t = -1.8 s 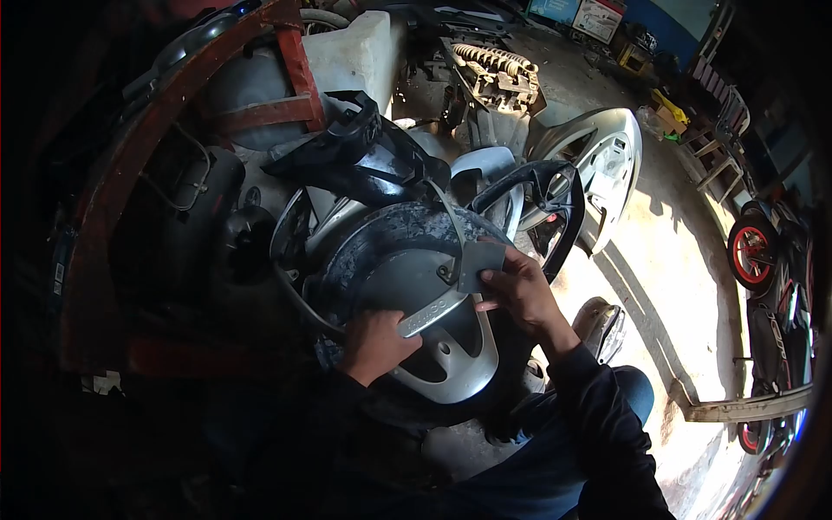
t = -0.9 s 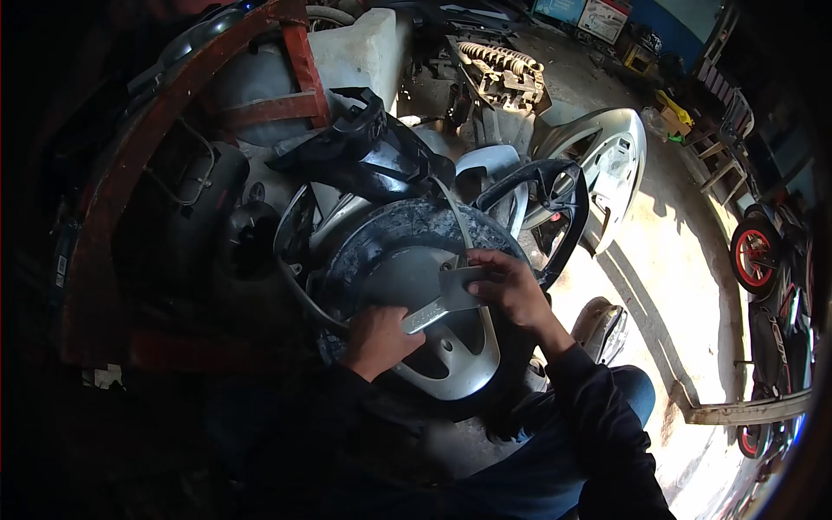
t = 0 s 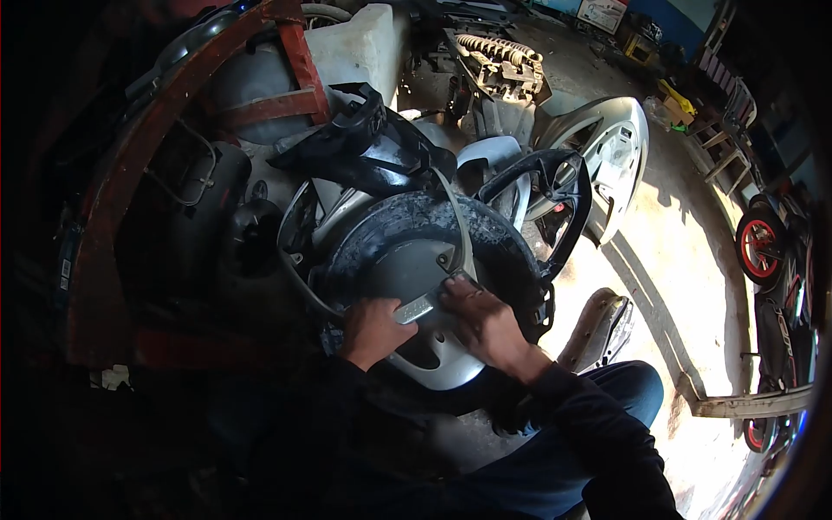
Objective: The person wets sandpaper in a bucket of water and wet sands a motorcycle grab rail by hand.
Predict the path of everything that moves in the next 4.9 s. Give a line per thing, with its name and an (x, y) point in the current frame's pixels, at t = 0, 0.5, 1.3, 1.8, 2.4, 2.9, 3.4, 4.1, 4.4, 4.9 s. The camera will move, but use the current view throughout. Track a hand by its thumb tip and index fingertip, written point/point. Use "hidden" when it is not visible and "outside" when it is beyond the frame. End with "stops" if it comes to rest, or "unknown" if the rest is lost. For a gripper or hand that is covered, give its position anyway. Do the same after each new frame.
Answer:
silver motorcycle grab rail: (416, 309) (412, 307) (421, 325) (400, 322) (406, 331) (410, 330) (411, 328) (409, 336) (411, 339) (409, 346)
dark gray sandpaper piece: (449, 289) (514, 269) (458, 293) (426, 305) (428, 314) (423, 299) (428, 292) (434, 310) (438, 316) (438, 330)
left hand: (411, 321)/(401, 315) (395, 326)/(383, 323) (442, 344)/(415, 313) (413, 299)/(412, 304) (429, 317)/(427, 314) (426, 310)/(427, 309) (422, 305)/(424, 305) (419, 298)/(424, 315) (424, 305)/(429, 314) (425, 310)/(428, 320)
right hand: (459, 318)/(446, 298) (521, 284)/(514, 259) (465, 286)/(462, 275) (436, 305)/(426, 283) (431, 340)/(410, 304) (437, 317)/(414, 285) (443, 308)/(425, 272) (437, 294)/(432, 291) (438, 296)/(434, 296) (431, 306)/(431, 307)

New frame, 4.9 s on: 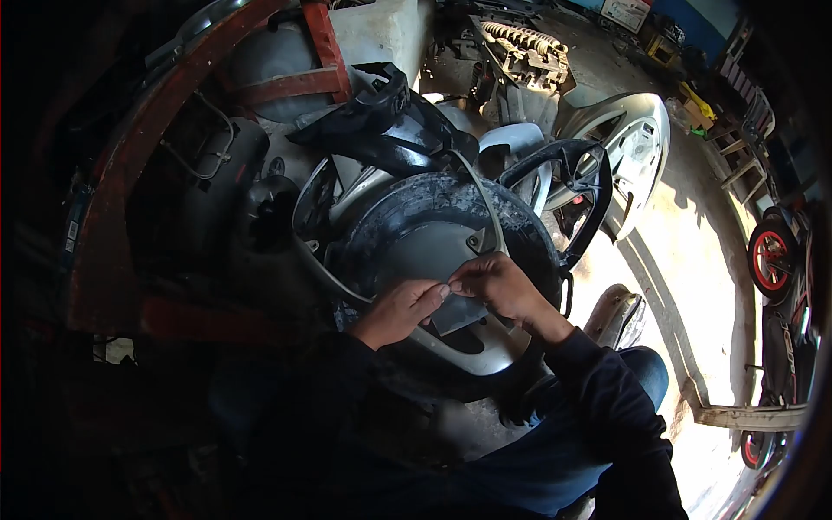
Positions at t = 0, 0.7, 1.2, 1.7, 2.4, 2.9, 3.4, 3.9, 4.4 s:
silver motorcycle grab rail: (426, 325) (424, 306) (417, 283) (413, 291) (417, 305) (418, 291) (424, 286) (435, 295) (445, 289)
dark gray sandpaper piece: (458, 311) (442, 300) (504, 254) (473, 293) (443, 286) (486, 302) (452, 269) (473, 257) (479, 258)
left hand: (446, 288)/(447, 300) (441, 278)/(436, 288) (417, 298)/(399, 278) (411, 305)/(397, 292) (434, 292)/(398, 297) (417, 307)/(401, 291) (424, 298)/(412, 284) (435, 308)/(422, 294) (442, 304)/(433, 295)
right hand: (452, 285)/(451, 287) (459, 316)/(443, 278) (506, 254)/(512, 263) (473, 283)/(472, 279) (441, 284)/(435, 274) (479, 298)/(482, 288) (451, 279)/(444, 261) (477, 286)/(469, 252) (482, 285)/(475, 250)

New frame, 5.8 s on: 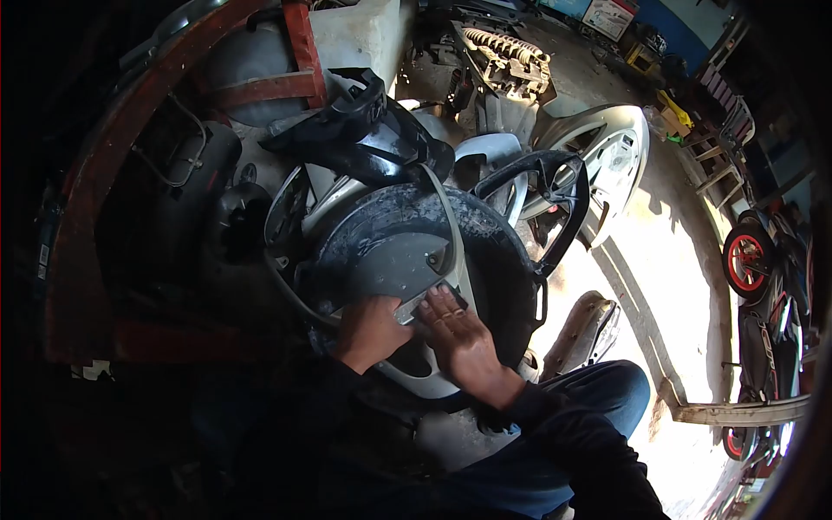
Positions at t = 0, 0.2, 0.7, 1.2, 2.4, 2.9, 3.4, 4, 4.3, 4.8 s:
silver motorcycle grab rail: (408, 309) (405, 308) (410, 280) (442, 288) (414, 316) (425, 313) (413, 310) (433, 292) (427, 281) (409, 284)
dark gray sandpaper piece: (433, 298) (438, 295) (474, 248) (531, 231) (496, 219) (515, 202) (494, 244) (455, 307) (450, 306) (443, 273)
left hand: (411, 322)/(402, 310) (404, 322)/(393, 313) (392, 300)/(376, 297) (418, 315)/(403, 299) (350, 347)/(335, 337) (352, 347)/(338, 338) (346, 347)/(330, 337) (415, 327)/(387, 296) (414, 329)/(384, 286) (396, 321)/(388, 274)
right hand: (440, 333)/(427, 302) (444, 326)/(435, 294) (481, 264)/(473, 242) (530, 230)/(519, 205) (504, 251)/(496, 214) (523, 232)/(515, 199) (509, 267)/(496, 231) (447, 302)/(449, 301) (453, 297)/(449, 297) (458, 300)/(440, 269)

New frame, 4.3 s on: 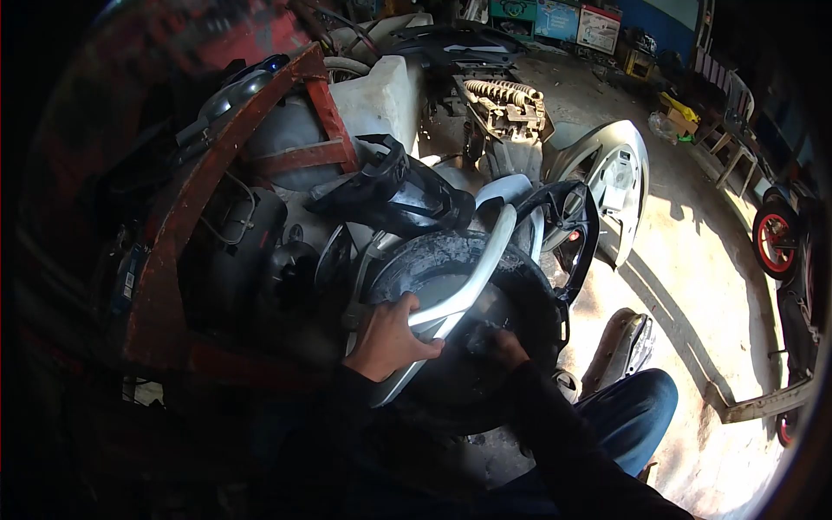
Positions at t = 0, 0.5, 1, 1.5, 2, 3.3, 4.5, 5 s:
silver motorcycle grab rail: (449, 305) (433, 309) (437, 305) (434, 322) (432, 322) (425, 297) (449, 308) (463, 304)
dark gray sandpaper piece: (485, 337) (457, 296) (478, 254) (510, 235) (518, 236) (453, 289) (459, 301) (487, 284)
left hand: (440, 345)/(416, 313) (425, 339)/(416, 301) (413, 340)/(406, 307) (403, 357)/(397, 325) (397, 356)/(394, 324) (412, 329)/(406, 296) (455, 326)/(450, 287) (456, 330)/(462, 270)
right hand: (487, 328)/(484, 329) (472, 317)/(453, 292) (483, 284)/(469, 255) (516, 259)/(507, 230) (518, 267)/(509, 240) (471, 310)/(451, 280) (482, 318)/(462, 288) (498, 309)/(482, 282)

